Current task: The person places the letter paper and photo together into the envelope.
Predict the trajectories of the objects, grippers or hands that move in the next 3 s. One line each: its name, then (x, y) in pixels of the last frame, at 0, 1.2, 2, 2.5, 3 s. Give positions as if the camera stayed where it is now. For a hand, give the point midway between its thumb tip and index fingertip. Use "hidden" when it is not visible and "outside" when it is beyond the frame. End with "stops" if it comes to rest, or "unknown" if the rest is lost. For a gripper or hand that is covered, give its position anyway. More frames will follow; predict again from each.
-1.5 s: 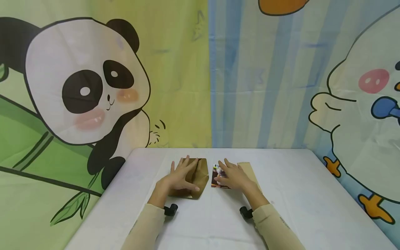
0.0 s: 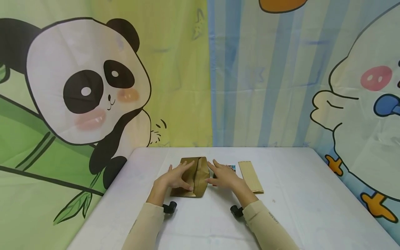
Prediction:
left hand: (191, 176) (198, 175) (194, 186) stops
right hand: (205, 172) (200, 179) stops

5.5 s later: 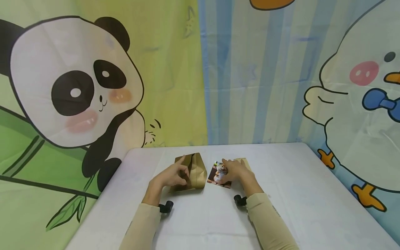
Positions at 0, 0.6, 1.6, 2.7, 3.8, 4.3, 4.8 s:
colorful photo: (221, 174) (221, 173) (214, 154) (194, 173) stops
right hand: (219, 171) (219, 168) (217, 151) (194, 172) (190, 173) (190, 174) (191, 177)

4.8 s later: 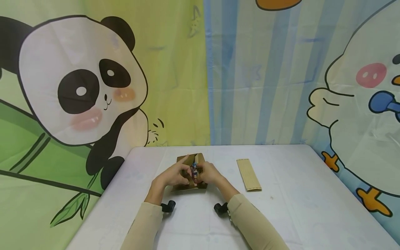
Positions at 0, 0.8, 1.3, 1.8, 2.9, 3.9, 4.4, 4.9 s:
folded beige letter paper: (249, 174) (249, 174) (249, 174) (249, 174) (249, 174) (245, 175) (241, 174) (240, 174)
right hand: (193, 177) (201, 168) unknown

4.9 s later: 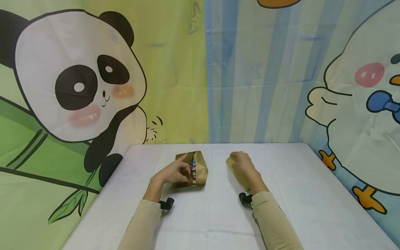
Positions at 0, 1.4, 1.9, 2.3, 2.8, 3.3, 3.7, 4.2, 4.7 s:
folded beige letter paper: (239, 172) (219, 156) (212, 158) (206, 162) (202, 165) (198, 169) (197, 169) stops
right hand: (232, 160) (221, 152) (214, 155) (208, 160) (202, 163) (199, 168) (197, 170) (196, 171) (193, 171)

